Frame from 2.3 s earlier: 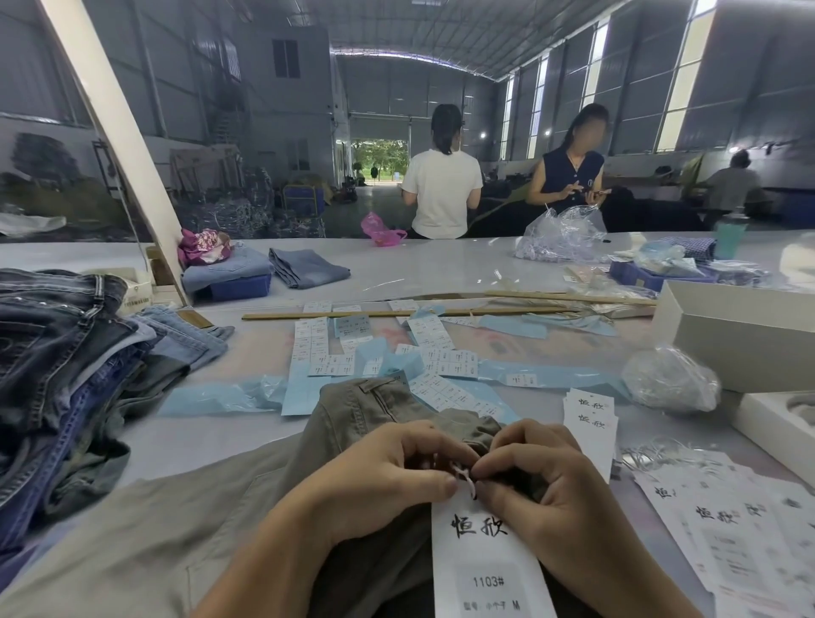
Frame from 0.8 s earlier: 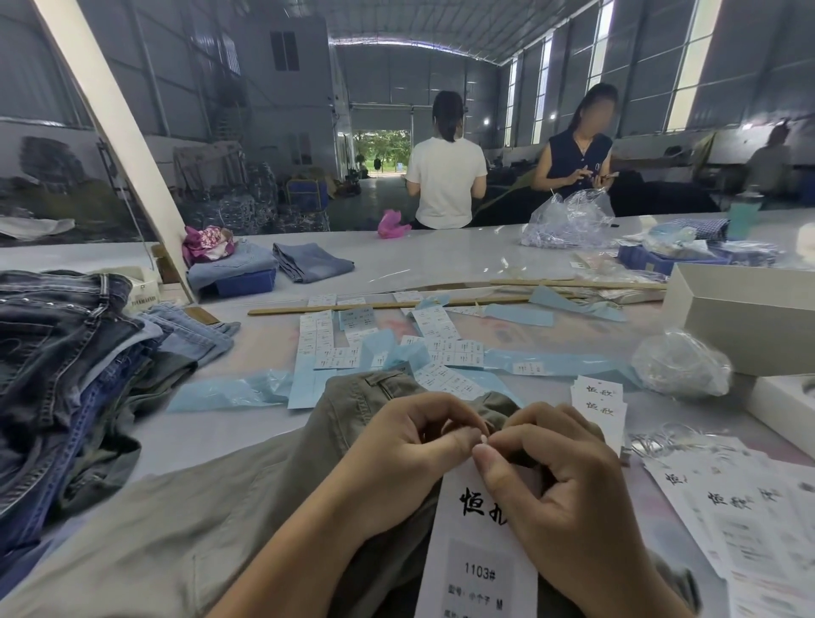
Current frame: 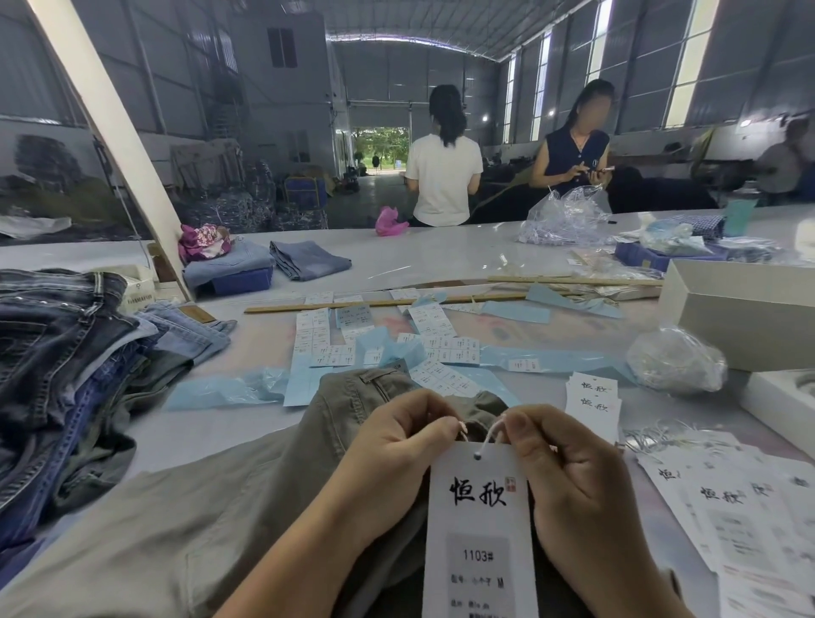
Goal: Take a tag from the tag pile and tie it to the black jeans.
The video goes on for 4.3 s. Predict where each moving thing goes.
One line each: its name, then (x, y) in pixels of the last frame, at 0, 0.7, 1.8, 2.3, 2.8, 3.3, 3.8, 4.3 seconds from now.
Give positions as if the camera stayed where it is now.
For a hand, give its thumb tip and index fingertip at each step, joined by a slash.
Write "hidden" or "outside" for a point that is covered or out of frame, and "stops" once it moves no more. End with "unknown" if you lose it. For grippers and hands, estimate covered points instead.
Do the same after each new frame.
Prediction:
white hang tag, size M: (480, 542) (599, 561) (767, 574) (743, 573) (705, 568) (745, 549) (757, 545) (752, 545)
white tag string: (490, 431) (530, 440) (768, 449) (686, 427) (716, 433) (739, 437) (717, 423) hidden
left hand: (460, 425)/(466, 438) (495, 410)/(501, 408) (684, 462)/(702, 487) (650, 386)/(658, 395) (734, 447)/(702, 450) (699, 480)/(704, 476) (685, 488)/(679, 469) (696, 487)/(670, 468)
right hand: (511, 418)/(495, 442) (635, 434)/(612, 442) (802, 439)/(763, 447) (782, 451)/(748, 454) (728, 457)/(709, 471) (777, 424)/(775, 457) (749, 389)/(725, 406) (724, 348)/(705, 356)

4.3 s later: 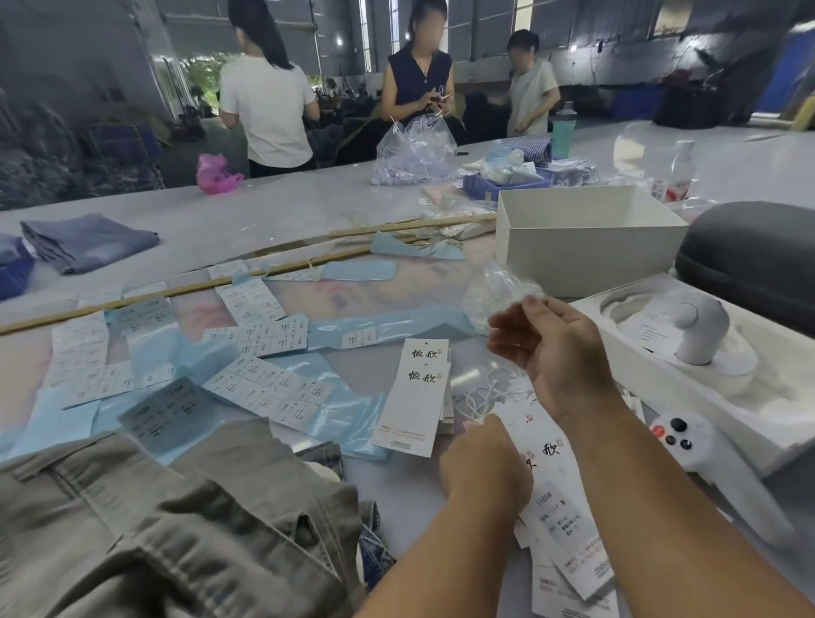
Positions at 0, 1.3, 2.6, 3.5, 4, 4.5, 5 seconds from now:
khaki pants: (166, 542) (199, 596) (170, 593) (184, 612) (203, 596) (210, 585) (197, 602)
white hang tag, size M: (560, 503) outside stops
left hand: (515, 448)/(495, 429) outside/(83, 565) (7, 570)/outside (13, 550)/(21, 604) (64, 577)/(61, 610) (48, 494)/outside (95, 429)/(127, 442)
right hand: (523, 300)/(504, 314) (113, 566)/(254, 585) outside outside outside outside/(220, 616) outside/(246, 609)

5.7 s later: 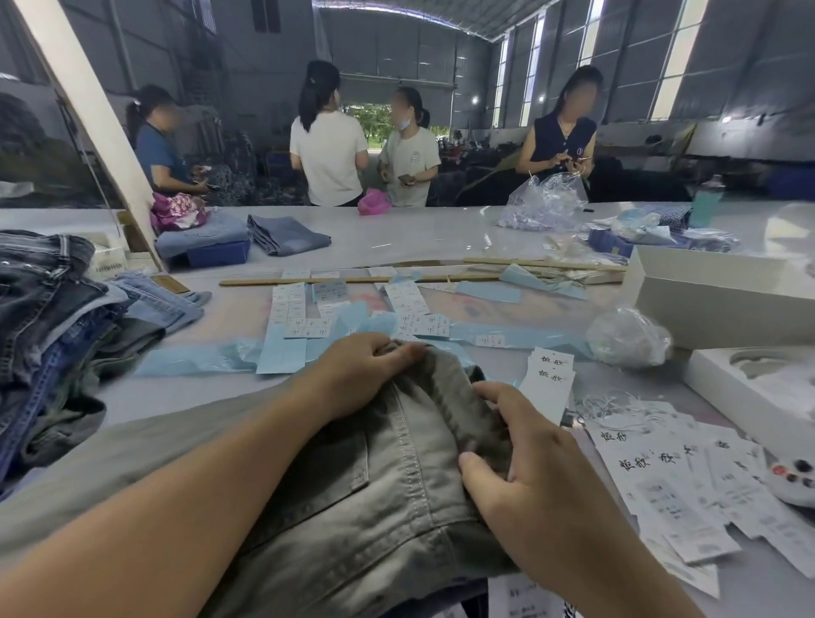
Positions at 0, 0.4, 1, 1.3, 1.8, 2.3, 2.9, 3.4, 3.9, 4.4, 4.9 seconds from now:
khaki pants: (337, 497) (342, 495) (343, 483) (336, 497) (338, 505) (336, 514) (340, 520) (349, 504) (343, 510) (350, 515) (330, 463)
left hand: (431, 344)/(398, 370) (379, 393)/(396, 375) (397, 340)/(412, 343) (438, 383)/(438, 376) (398, 361)/(415, 362) (443, 387)/(405, 394) (449, 377)/(467, 318) (448, 378)/(472, 374) (457, 397)/(468, 398) (479, 419)/(512, 373) (410, 338)/(432, 317)
right hand: (458, 448)/(458, 380) (409, 446)/(400, 375) (490, 424)/(457, 388) (444, 386)/(426, 367) (462, 367)/(454, 365) (454, 432)/(476, 398) (473, 411)/(470, 338) (460, 379)/(492, 322) (499, 490)/(507, 450) (498, 358)/(495, 340) (459, 351)/(485, 328)

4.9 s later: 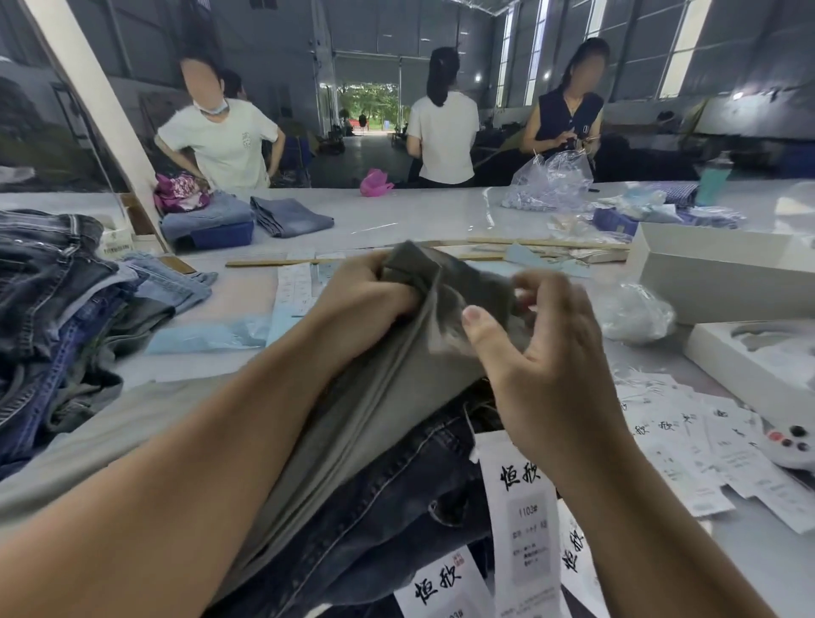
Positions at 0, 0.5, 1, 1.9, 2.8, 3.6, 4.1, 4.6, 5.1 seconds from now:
khaki pants: (344, 420) (297, 411) (245, 307) outside outside outside outside outside outside
left hand: (419, 303)/(440, 283) (432, 296)/(398, 204) (245, 206)/(298, 241) outside outside outside outside outside outside
right hand: (468, 309)/(492, 288) (341, 353)/(360, 284) (348, 296)/(312, 244) (23, 179)/(34, 181) outside/(69, 280) outside outside outside outside

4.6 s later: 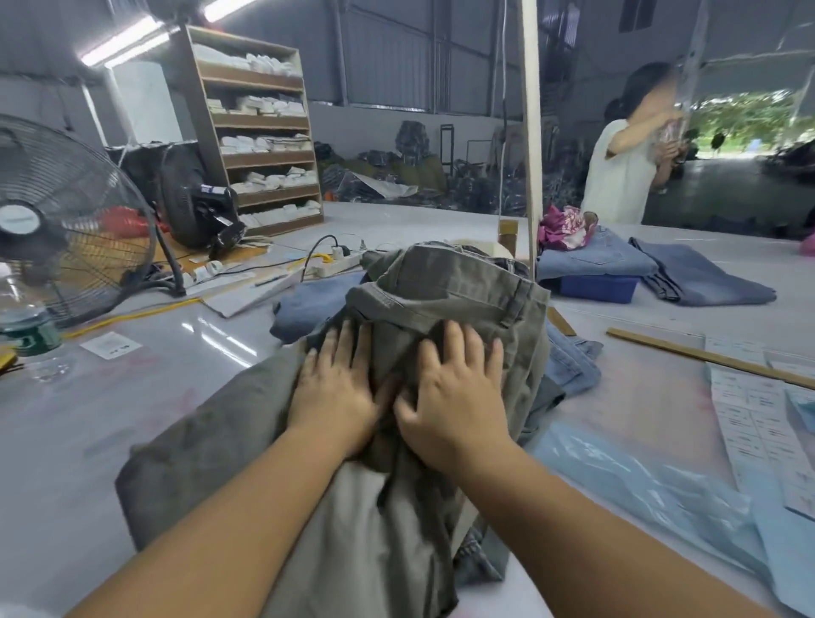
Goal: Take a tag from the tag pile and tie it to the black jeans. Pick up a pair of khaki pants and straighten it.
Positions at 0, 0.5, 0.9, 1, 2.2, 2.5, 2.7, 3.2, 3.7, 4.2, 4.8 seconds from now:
khaki pants: (357, 465) (325, 466) (308, 493) (312, 496) hidden (332, 452) (331, 428) (318, 432) (322, 436) hidden hidden
left hand: (391, 371)/(357, 316) (393, 437)/(355, 395) (391, 436)/(356, 396) (393, 437)/(354, 393) (420, 467)/(372, 396) (395, 356)/(366, 296) (391, 350)/(366, 309) (393, 382)/(362, 341) (387, 375)/(358, 339) outside unknown
right hand: (399, 388)/(418, 341) (385, 373)/(404, 319) (385, 399)/(404, 339) (392, 418)/(406, 356) (441, 483)/(459, 385) (390, 346)/(404, 290) (383, 342)/(398, 297) (375, 349)/(397, 302) (389, 364)/(402, 318) outside unknown

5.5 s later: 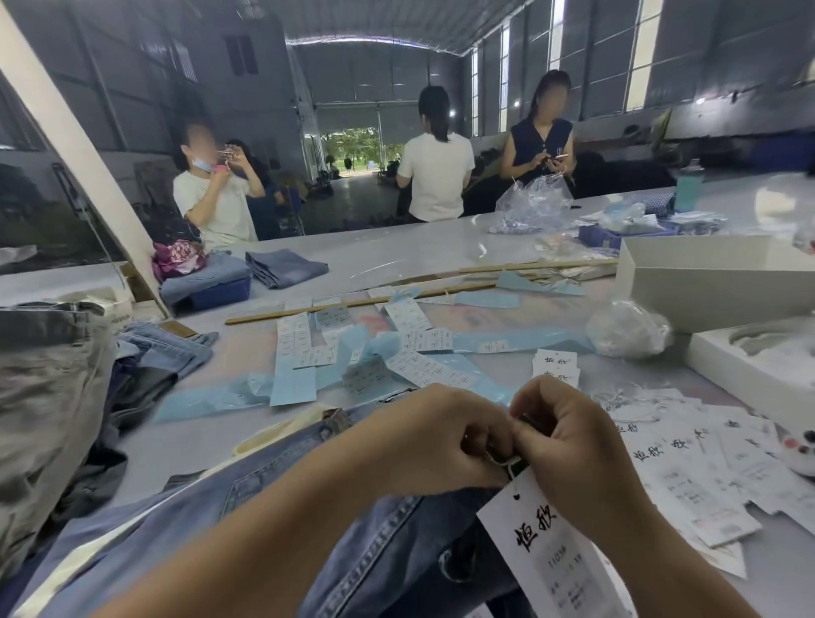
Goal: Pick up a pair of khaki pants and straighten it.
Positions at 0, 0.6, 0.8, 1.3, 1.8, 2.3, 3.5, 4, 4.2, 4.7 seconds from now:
white hang tag, size XS: (550, 554) (533, 535) (533, 535) (529, 530) (536, 519) (599, 512) (679, 517) (675, 506) (677, 515) (674, 503)
white tag string: (507, 464) (491, 409) (493, 415) (510, 441) (544, 425) (662, 412) (690, 402) (655, 408) hidden hidden
left hand: (504, 471)/(510, 458) (476, 405)/(483, 418) (491, 421)/(488, 418) (473, 424)/(478, 439) (473, 413)/(478, 414) (580, 451)/(586, 454) (638, 436)/(645, 437) (620, 435)/(631, 432) (624, 436)/(630, 432) (625, 431)/(632, 425)
right hand: (503, 420)/(514, 431) (483, 421)/(476, 425) (490, 413)/(484, 426) (522, 403)/(519, 438) (572, 395)/(552, 405) (684, 383)/(659, 389) (727, 361)/(706, 365) (679, 344)/(669, 345) stops

